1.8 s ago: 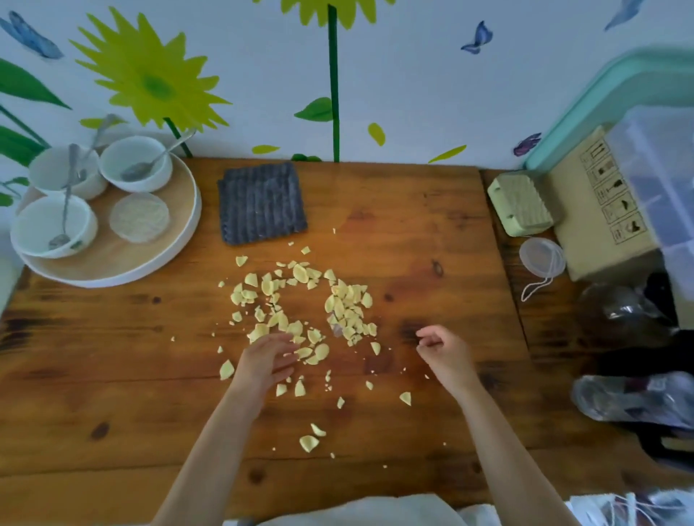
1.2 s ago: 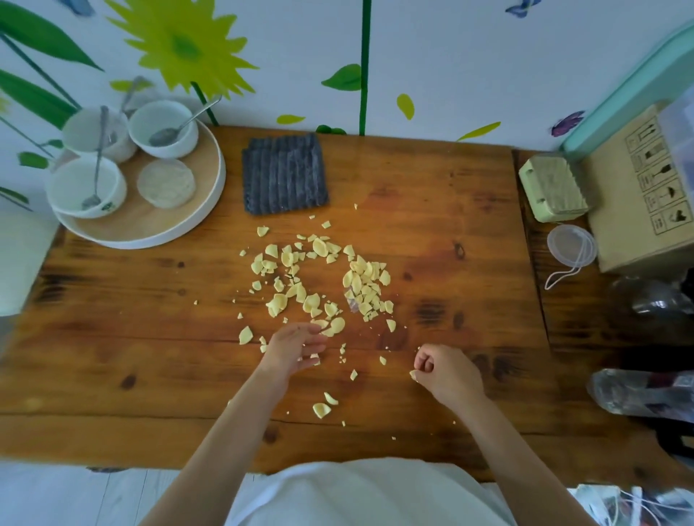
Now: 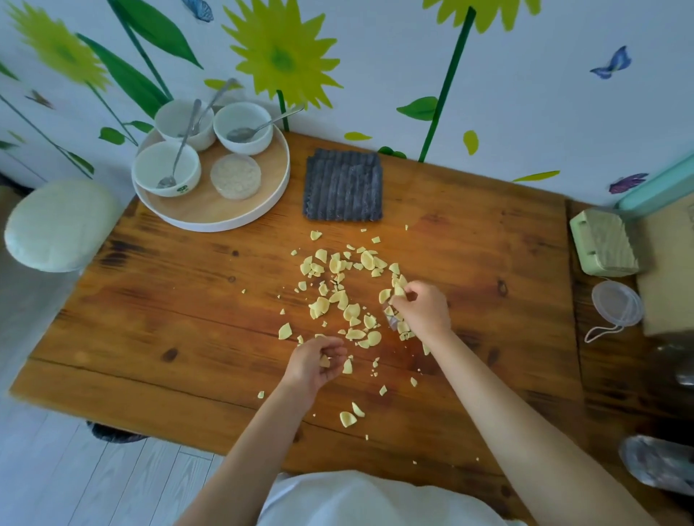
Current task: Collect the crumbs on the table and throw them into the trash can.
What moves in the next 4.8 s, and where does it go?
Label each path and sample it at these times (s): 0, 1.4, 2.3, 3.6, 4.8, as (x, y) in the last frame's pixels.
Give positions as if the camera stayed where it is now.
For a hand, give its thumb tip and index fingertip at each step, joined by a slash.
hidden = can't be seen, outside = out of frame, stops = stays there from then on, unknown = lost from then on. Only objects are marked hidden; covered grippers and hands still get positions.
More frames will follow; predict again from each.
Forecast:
handful of yellow chip crumbs: (347, 291) (301, 336) (299, 330) (301, 325) (268, 325)
left hand: (332, 342)/(344, 344) (291, 312)/(311, 308) (295, 308)/(307, 301) (292, 303)/(306, 297) (250, 304)/(268, 296)
right hand: (394, 294)/(395, 293) (340, 303)/(347, 305) (327, 298)/(335, 297) (316, 298)/(310, 291) (273, 326)/(279, 330)

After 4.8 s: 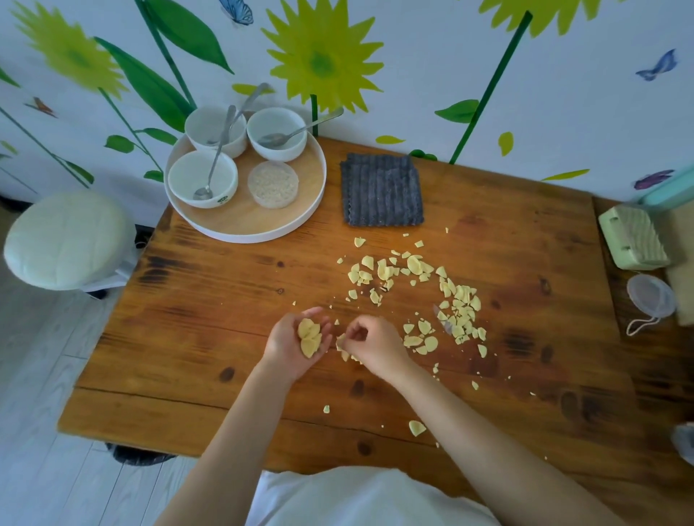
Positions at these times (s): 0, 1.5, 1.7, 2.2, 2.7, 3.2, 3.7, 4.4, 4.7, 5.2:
handful of yellow chip crumbs: (309, 336) (354, 306) (357, 302) (353, 305) (353, 304) (340, 305) (341, 307) (336, 306) (333, 303) (347, 301)
left hand: (306, 318)/(326, 308) (353, 289)/(372, 282) (355, 286)/(375, 278) (351, 290)/(370, 279) (348, 288)/(369, 278) (336, 290)/(353, 279) (334, 290)/(352, 279) (329, 289)/(347, 279) (328, 286)/(344, 277) (343, 284)/(359, 274)
right hand: (335, 339)/(342, 343) (412, 263)/(418, 256) (402, 265)/(405, 265) (383, 274)/(384, 266) (380, 262)/(382, 261) (364, 264)/(365, 260) (367, 277)/(365, 270) (356, 280)/(348, 270) (346, 274)/(348, 270) (421, 264)/(426, 251)

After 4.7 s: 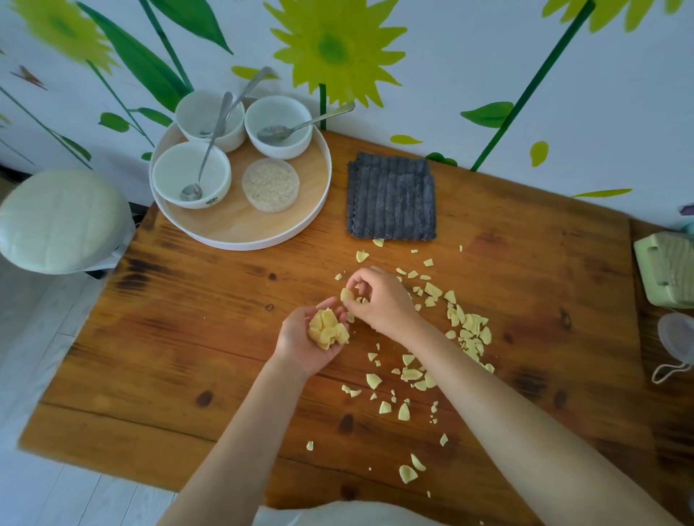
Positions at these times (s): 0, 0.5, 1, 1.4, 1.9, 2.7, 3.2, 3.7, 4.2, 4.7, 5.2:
handful of yellow chip crumbs: (326, 329) (343, 327) (372, 339) (378, 344) (392, 352) (409, 364) (433, 390) (423, 408) (401, 417) (392, 418) (388, 418)
left hand: (322, 308)/(341, 299) (340, 307)/(358, 297) (365, 316)/(386, 315) (374, 324)/(399, 317) (387, 329)/(408, 328) (408, 342)/(428, 335) (428, 364)/(451, 356) (417, 379)/(440, 371) (394, 389)/(414, 374) (383, 387)/(405, 374) (380, 388)/(402, 374)
right hand: (343, 296)/(347, 291) (429, 286)/(436, 271) (381, 323)/(385, 310) (451, 311)/(451, 298) (407, 331)/(402, 321) (494, 332)/(491, 325) (491, 373)/(499, 368) (510, 356)/(515, 364) (450, 358)/(453, 350) (495, 359)/(512, 380) (503, 348)/(524, 368)

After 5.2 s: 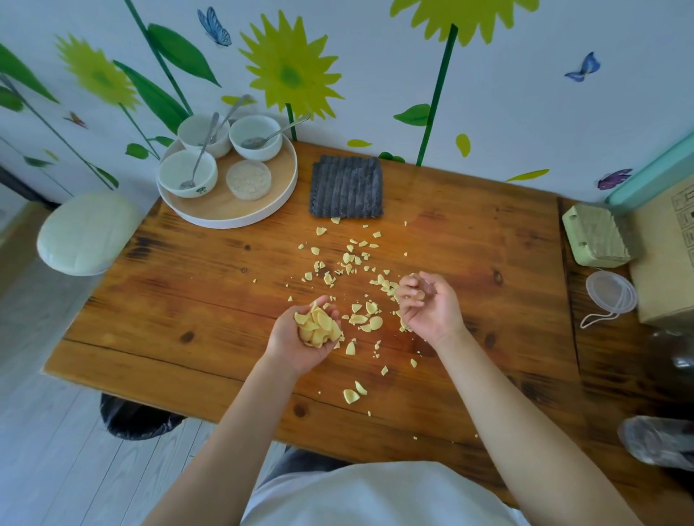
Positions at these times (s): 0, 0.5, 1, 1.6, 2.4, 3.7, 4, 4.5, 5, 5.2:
handful of yellow chip crumbs: (318, 326) (312, 326) (306, 317) (308, 313) outside (52, 403) (52, 403) hidden hidden hidden
left hand: (316, 310)/(332, 297) (310, 310)/(326, 296) (302, 304)/(312, 286) (291, 303)/(295, 283) outside (35, 396)/(33, 395) (1, 400)/(21, 391) outside (212, 239)/(221, 223) (314, 253)/(322, 237)
right hand: (413, 276)/(426, 287) (369, 319)/(376, 320) (342, 273)/(348, 284) (323, 275)/(312, 268) (26, 339)/outside (90, 373)/(112, 377) (48, 375)/(67, 379) outside (280, 237)/(266, 227) (399, 247)/(406, 233)

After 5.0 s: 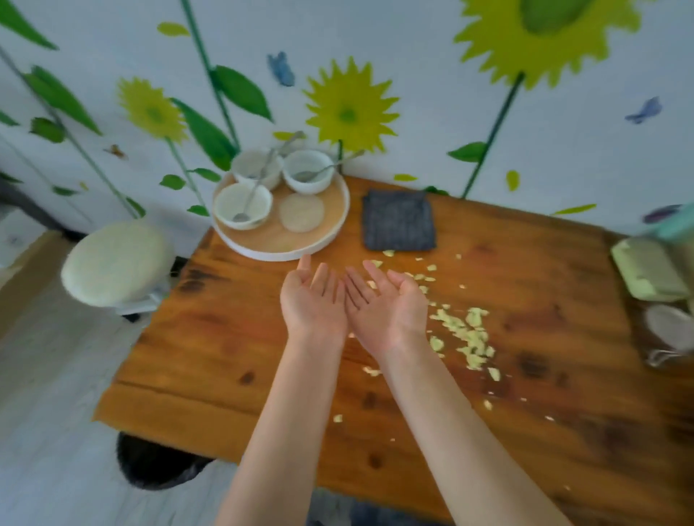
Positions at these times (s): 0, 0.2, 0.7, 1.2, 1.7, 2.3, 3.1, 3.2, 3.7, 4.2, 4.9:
handful of yellow chip crumbs: (461, 331) (461, 331) (461, 331) (420, 344) (360, 354) (387, 380) (381, 393) (382, 394) (401, 394) (417, 397) (418, 363)
left hand: (309, 275)/(309, 258) (405, 289)/(404, 272) (392, 313)/(400, 299) (372, 331)/(391, 319) (365, 344)/(378, 336) (382, 361)/(406, 363) (385, 381)/(401, 376) (386, 382)/(403, 377) (408, 382)/(423, 379) (419, 375)/(444, 376) (427, 347)/(446, 342)
right hand: (378, 273)/(356, 263) (492, 283)/(491, 269) (446, 349)/(430, 340) (429, 339)/(428, 341) (398, 357)/(399, 352) (402, 367)/(404, 359) (426, 426)/(425, 416) (427, 422)/(427, 422) (438, 407)/(446, 408) (436, 385)/(445, 389) (467, 345)/(473, 350)

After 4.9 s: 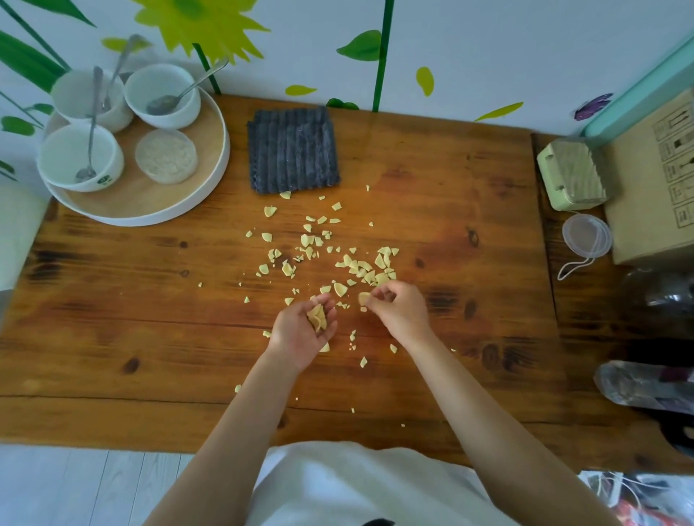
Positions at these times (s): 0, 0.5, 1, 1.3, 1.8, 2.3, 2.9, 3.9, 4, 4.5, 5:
handful of yellow chip crumbs: (317, 318) (299, 300) (298, 282) (328, 290) (334, 303) (330, 304) (324, 296) stops
left hand: (317, 303)/(335, 296) (299, 287)/(314, 278) (299, 263)/(310, 261) (329, 276)/(345, 273) (337, 289)/(354, 286) (333, 290)/(351, 287) (324, 284)/(340, 277) stops
right hand: (360, 294)/(367, 299) (335, 278)/(336, 277) (310, 272)/(310, 274) (382, 270)/(379, 264) (369, 286)/(380, 280) (376, 289)/(376, 285) (360, 259)/(365, 260) (378, 258)/(378, 261) (391, 255)/(384, 261) (384, 251)/(389, 257) (386, 252)/(387, 255)

